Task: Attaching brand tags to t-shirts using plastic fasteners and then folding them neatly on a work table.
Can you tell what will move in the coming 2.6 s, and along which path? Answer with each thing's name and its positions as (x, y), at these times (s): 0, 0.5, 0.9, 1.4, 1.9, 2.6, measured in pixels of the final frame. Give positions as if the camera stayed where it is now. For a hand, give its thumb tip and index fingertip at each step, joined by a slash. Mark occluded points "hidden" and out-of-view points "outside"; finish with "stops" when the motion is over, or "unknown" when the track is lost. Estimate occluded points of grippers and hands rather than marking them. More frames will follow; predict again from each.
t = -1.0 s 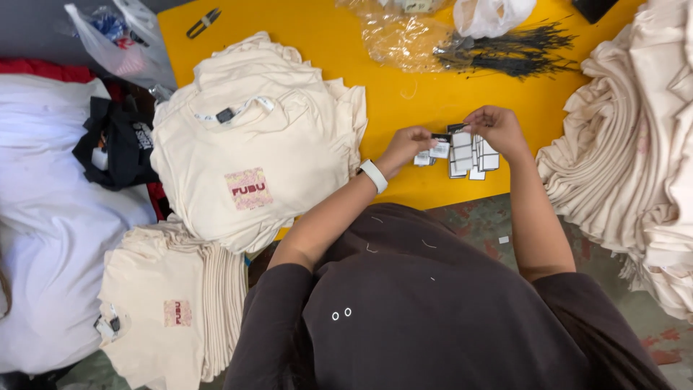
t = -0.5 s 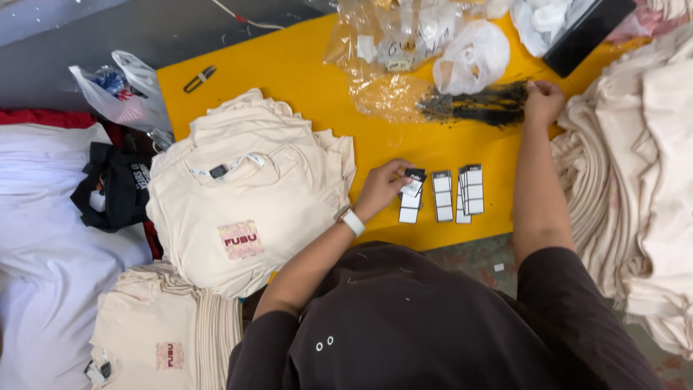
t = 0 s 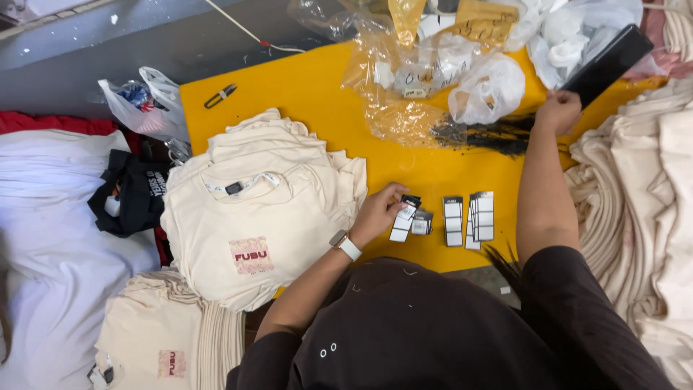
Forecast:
black and white brand tag set: (405, 218) (382, 232) (353, 249) (317, 271) (260, 281) (222, 282)
thin black plastic fastener: hidden hidden hidden (330, 260) (310, 264) (243, 259)
left hand: (406, 204)/(408, 191) (381, 218)/(383, 208) (350, 237)/(351, 227) (311, 255)/(305, 246) (256, 269)/(253, 262) (223, 263)/(219, 255)
right hand: (555, 99)/(553, 98) (599, 73)/(608, 70) unknown

